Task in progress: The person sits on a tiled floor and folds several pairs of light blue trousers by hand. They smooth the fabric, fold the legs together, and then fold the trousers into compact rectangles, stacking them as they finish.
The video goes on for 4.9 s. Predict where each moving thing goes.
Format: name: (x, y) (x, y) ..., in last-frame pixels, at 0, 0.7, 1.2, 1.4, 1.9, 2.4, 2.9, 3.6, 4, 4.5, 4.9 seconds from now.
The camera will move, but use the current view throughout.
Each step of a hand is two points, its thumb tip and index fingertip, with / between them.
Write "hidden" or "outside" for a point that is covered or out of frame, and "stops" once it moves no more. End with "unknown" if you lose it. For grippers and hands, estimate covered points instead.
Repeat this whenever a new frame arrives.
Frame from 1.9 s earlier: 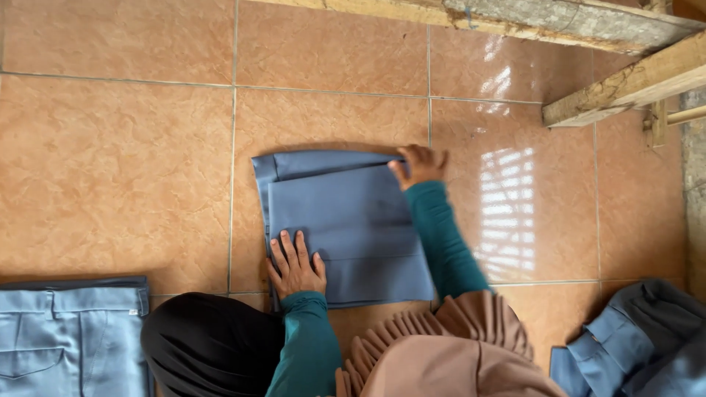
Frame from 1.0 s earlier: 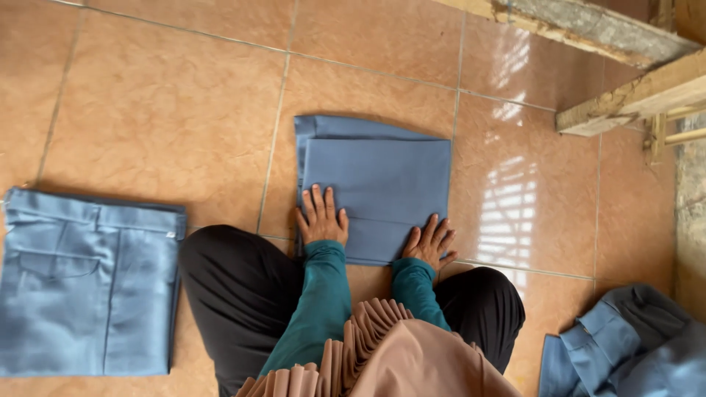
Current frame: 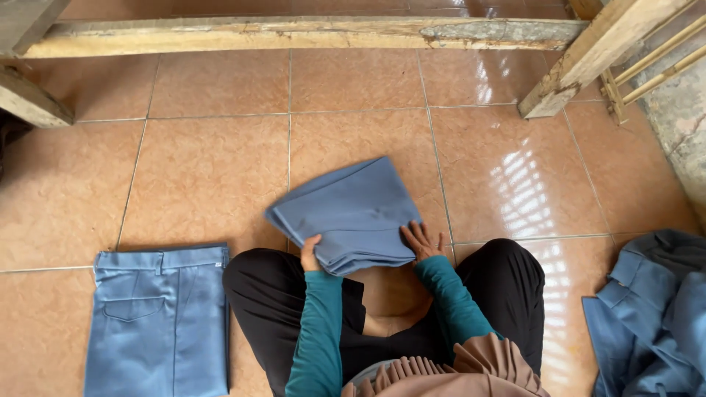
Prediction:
light blue trousers: (351, 216) (368, 192) (376, 205) (379, 210) (379, 210) (379, 210) (379, 210) (380, 213) (380, 204) (275, 205) (161, 291)
left hand: (323, 225)/(320, 225) (392, 242)/(399, 267) (348, 249)/(308, 246) (360, 240)/(341, 219) (359, 218)/(348, 200) (405, 229)/(404, 209) (336, 217)/(315, 204) (347, 211)/(323, 217) (339, 189)/(315, 193) (223, 196)/(205, 200) (100, 294)/(81, 304)
right hand: (418, 263)/(402, 227) (408, 235)/(415, 236) (425, 251)/(437, 240) (432, 228)/(446, 217) (404, 228)/(411, 212) (406, 229)/(412, 211) (405, 228)/(411, 211) (418, 217)/(432, 214) (412, 199)/(427, 194) (304, 191)/(321, 181) (195, 277)/(219, 258)

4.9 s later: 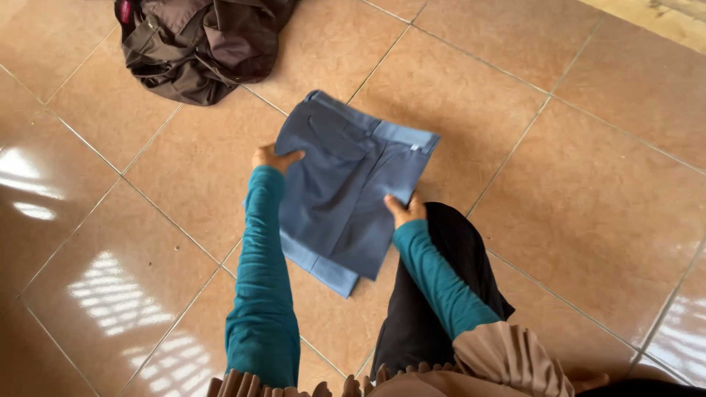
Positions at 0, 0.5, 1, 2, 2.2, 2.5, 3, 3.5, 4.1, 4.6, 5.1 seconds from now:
light blue trousers: (347, 185) (332, 207) stops
left hand: (306, 155)/(288, 152) (292, 193)/(273, 188) (353, 209)/(336, 195) (406, 188)/(388, 171) (421, 181)/(404, 162) (433, 182)/(416, 164) (574, 252)/(568, 226) (673, 308)/(681, 280) outside outside outside
right hand: (379, 193)/(399, 188) (361, 241)/(381, 233) (377, 193)/(380, 171) (421, 195)/(423, 172) (423, 192)/(435, 175) (438, 192)/(452, 177) (570, 257)/(589, 253) (682, 322)/(702, 324) outside outside outside

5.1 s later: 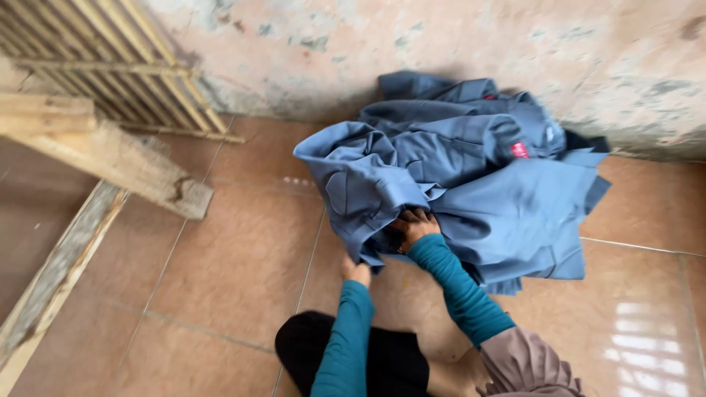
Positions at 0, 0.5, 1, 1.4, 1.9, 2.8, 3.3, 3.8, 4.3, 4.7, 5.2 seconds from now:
light blue trousers: (381, 187) (356, 238) (346, 238) (331, 239) (328, 242) (334, 231) (260, 309) (219, 392) outside outside outside
left hand: (367, 264)/(350, 245) (291, 288)/(265, 296) (276, 301)/(262, 301) (265, 320)/(255, 330) (249, 313)/(242, 324) (258, 309)/(240, 324) outside outside outside outside outside
right hand: (398, 248)/(392, 226) (372, 248)/(351, 229) (282, 215)/(290, 211) (277, 263)/(267, 245) (267, 264)/(260, 260) (300, 286)/(284, 279) outside outside outside outside outside

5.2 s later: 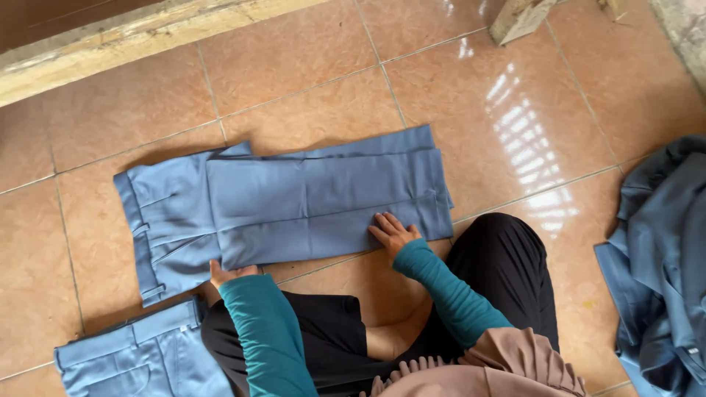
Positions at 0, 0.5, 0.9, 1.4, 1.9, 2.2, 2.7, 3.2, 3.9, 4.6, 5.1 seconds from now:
light blue trousers: (292, 210) (292, 213) (295, 214) (295, 214) (297, 209) (295, 207) (299, 206) (374, 182) (320, 201) (302, 211) (302, 211)
left hand: (209, 261)/(226, 254) (238, 257)/(212, 285) (289, 172)/(294, 158) (288, 174)/(286, 173) (288, 157)/(286, 156) (293, 166)/(281, 146) (334, 202)/(316, 187) (440, 182)/(425, 160) (312, 184)/(326, 184) (347, 193)/(334, 172) (349, 188)/(335, 170)
right hand: (395, 252)/(371, 231) (430, 199)/(446, 184) (428, 199)/(444, 186) (428, 195)/(439, 193) (431, 174)/(441, 169) (422, 179)/(446, 162) (428, 177)/(436, 164) (561, 143)/(542, 125) (371, 193)/(376, 147) (341, 201)/(339, 180) (393, 150)/(403, 124)

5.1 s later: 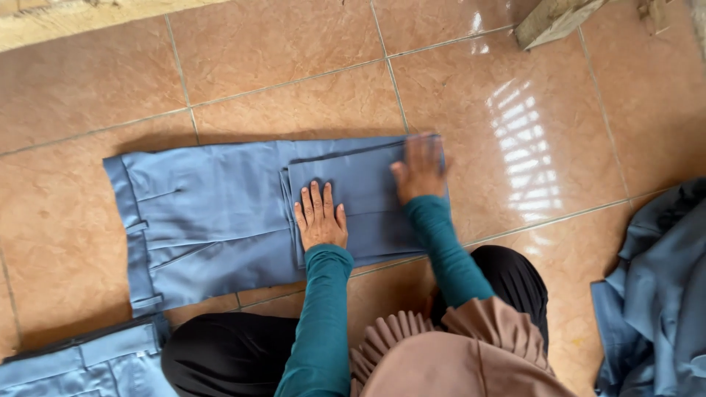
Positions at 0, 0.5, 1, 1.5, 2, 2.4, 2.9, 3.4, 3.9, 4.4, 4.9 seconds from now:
light blue trousers: (281, 215) (281, 215) (280, 216) (279, 217) (268, 217) (268, 217) (283, 195) (302, 243) (353, 252) (347, 233) (352, 237)
left hand: (341, 205)/(326, 184) (341, 208)/(327, 186) (340, 208)/(325, 186) (342, 208)/(328, 187) (343, 207)/(330, 186) (343, 206)/(330, 186) (334, 223)/(313, 205) (374, 259)/(349, 233) (386, 292)/(399, 275) (425, 292)/(421, 285) (312, 247)/(304, 240)
right hand: (395, 164)/(410, 137) (419, 158)/(423, 137) (410, 156)/(413, 149) (424, 140)/(427, 133) (409, 174)/(418, 148) (381, 215)/(393, 188) (447, 199)/(474, 177) (480, 257)/(470, 249) (412, 219)/(433, 185) (377, 274)/(379, 242) (387, 270)/(392, 237)

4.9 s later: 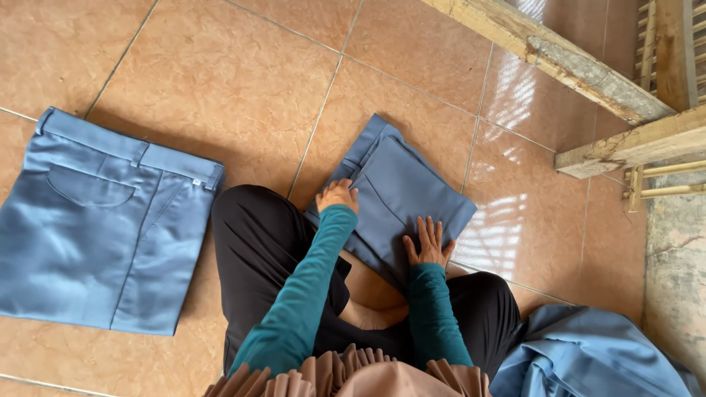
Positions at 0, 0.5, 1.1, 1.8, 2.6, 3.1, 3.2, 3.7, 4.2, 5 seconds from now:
left hand: (355, 191)/(349, 185) (388, 217)/(384, 183) (375, 202)/(378, 180) (381, 198)/(381, 178) (381, 201)/(385, 180) (380, 202)/(383, 180) (381, 202)/(384, 180) (427, 231)/(436, 212) (376, 196)/(377, 176) (379, 203)/(381, 183)
right hand: (404, 238)/(419, 218) (387, 219)/(395, 200) (375, 203)/(383, 185) (368, 188)/(366, 166) (442, 218)/(459, 211) (411, 233)/(428, 221) (411, 233)/(427, 221) (415, 229)/(431, 216) (418, 230)/(434, 216) (421, 232)/(437, 219)

